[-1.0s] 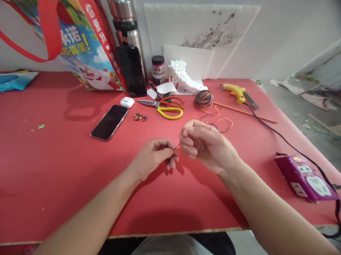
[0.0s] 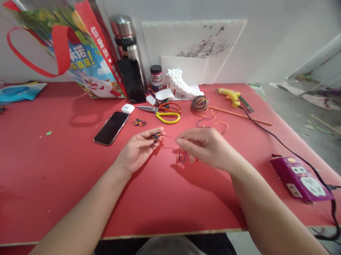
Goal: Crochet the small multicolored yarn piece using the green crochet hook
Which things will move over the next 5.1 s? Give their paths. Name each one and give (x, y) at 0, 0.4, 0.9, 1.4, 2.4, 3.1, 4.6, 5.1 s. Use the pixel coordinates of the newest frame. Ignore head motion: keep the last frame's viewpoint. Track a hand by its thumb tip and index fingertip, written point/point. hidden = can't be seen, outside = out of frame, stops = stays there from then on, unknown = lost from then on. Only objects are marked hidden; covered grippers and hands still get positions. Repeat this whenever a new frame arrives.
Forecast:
small multicolored crocheted flower with yarn tails: (157, 137) (162, 140) (170, 144) (167, 146) (164, 143) (174, 138) (163, 140) (163, 149)
left hand: (157, 141)/(162, 129) (169, 146)/(167, 130) (167, 144)/(171, 135) (165, 146)/(166, 136) (164, 140)/(162, 136) (167, 142)/(160, 148) (165, 141)/(160, 140) (173, 150)/(169, 148)
right hand: (178, 142)/(185, 153) (161, 148)/(165, 139) (171, 143)/(179, 143) (170, 148)/(179, 146) (167, 145)/(175, 147) (176, 142)/(180, 139) (167, 148)/(169, 155) (171, 140)/(174, 150)

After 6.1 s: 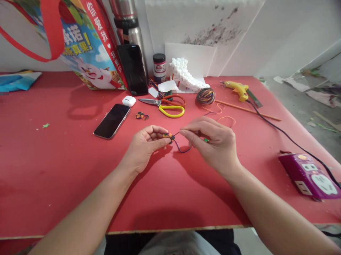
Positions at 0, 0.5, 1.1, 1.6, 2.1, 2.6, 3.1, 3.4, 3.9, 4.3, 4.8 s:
right hand: (181, 130)/(182, 135) (175, 136)/(171, 140) (178, 137)/(170, 139) (175, 144)/(165, 135) (172, 147)/(162, 138) (175, 142)/(169, 142) (177, 139)/(170, 141) (177, 142)/(169, 144) (174, 141)/(177, 140) (170, 144)/(171, 136) (170, 138)/(174, 133)

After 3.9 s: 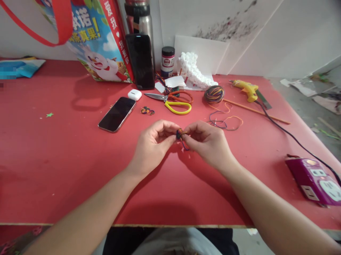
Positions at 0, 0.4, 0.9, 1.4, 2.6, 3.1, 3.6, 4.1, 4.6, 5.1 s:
left hand: (181, 136)/(180, 131) (186, 139)/(177, 133) (181, 132)/(177, 126) (183, 131)/(181, 130) (183, 140)/(181, 136) (182, 138)/(177, 137) (185, 141)/(181, 137) (179, 139)/(175, 137) (182, 136)/(183, 136) (183, 136)/(183, 140)
right hand: (181, 137)/(184, 136) (178, 140)/(178, 132) (179, 134)/(182, 129) (180, 137)/(184, 134) (180, 139)/(184, 137) (178, 137)/(182, 138) (179, 139)/(183, 137) (176, 141)/(180, 136) (182, 135)/(185, 133) (179, 135)/(187, 135)

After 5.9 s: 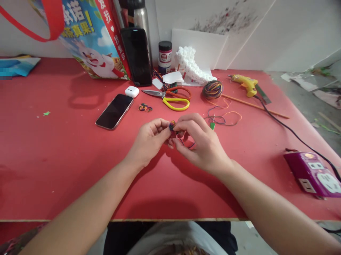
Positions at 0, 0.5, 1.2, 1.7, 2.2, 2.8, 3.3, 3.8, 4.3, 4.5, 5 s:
small multicolored crocheted flower with yarn tails: (173, 127) (177, 127) (177, 127) (187, 122) (186, 123) (170, 132) (173, 133) (177, 133) stops
left hand: (182, 129)/(175, 131) (180, 132)/(178, 132) (181, 130)/(175, 132) (176, 130)/(173, 133) (175, 116)/(170, 126) (173, 131)/(168, 124) (178, 130)/(174, 127) (183, 132)/(174, 134) (173, 131)/(173, 136) (175, 130)/(172, 138) (176, 128)/(175, 129)
right hand: (178, 137)/(176, 132) (181, 131)/(180, 131) (176, 130)/(177, 128) (190, 120)/(191, 122) (190, 120)/(191, 121) (182, 133)/(177, 131) (172, 136)/(176, 128) (180, 134)/(183, 132) (180, 134)/(184, 132) (181, 131)/(185, 131) (179, 131)/(180, 131)

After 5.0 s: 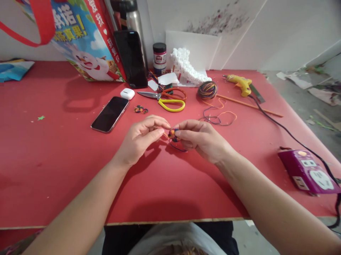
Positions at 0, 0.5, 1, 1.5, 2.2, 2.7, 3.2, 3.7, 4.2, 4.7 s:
small multicolored crocheted flower with yarn tails: (174, 135) (168, 129) (171, 129) (169, 133) (169, 135) (167, 134) (166, 134) (168, 137) (168, 137) (170, 132)
left hand: (170, 130)/(170, 131) (169, 126)/(161, 125) (174, 128)/(171, 125) (170, 126)/(173, 124) (171, 135)/(176, 135) (168, 133)/(177, 131) (167, 134)/(177, 132) (170, 137)/(174, 136) (169, 137)/(173, 136) (174, 134)/(173, 128)
right hand: (173, 134)/(175, 133) (175, 128)/(178, 127) (169, 128)/(174, 139) (172, 138)/(177, 142) (175, 142)/(178, 146) (171, 140)/(174, 145) (175, 136)/(181, 143) (174, 143)/(179, 146) (174, 142)/(181, 146) (177, 145)/(179, 148)

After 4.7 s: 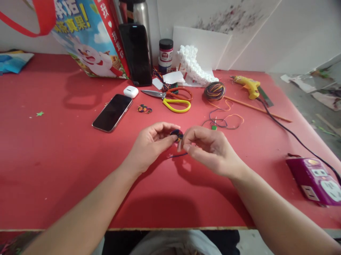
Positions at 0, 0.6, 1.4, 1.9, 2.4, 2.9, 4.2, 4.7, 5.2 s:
left hand: (181, 137)/(179, 130) (178, 137)/(179, 133) (175, 131)/(174, 132) (182, 135)/(177, 138) (182, 134)/(176, 131) (179, 131)/(176, 126) (179, 129)/(179, 127) (179, 129)/(177, 126) (178, 128)/(178, 130)
right hand: (185, 149)/(187, 152) (185, 143)/(189, 147) (182, 134)/(187, 137) (187, 130)/(188, 135) (179, 141)/(182, 137) (191, 128)/(187, 126) (183, 132)/(187, 138) (178, 136)/(181, 139) (176, 140)/(181, 141)

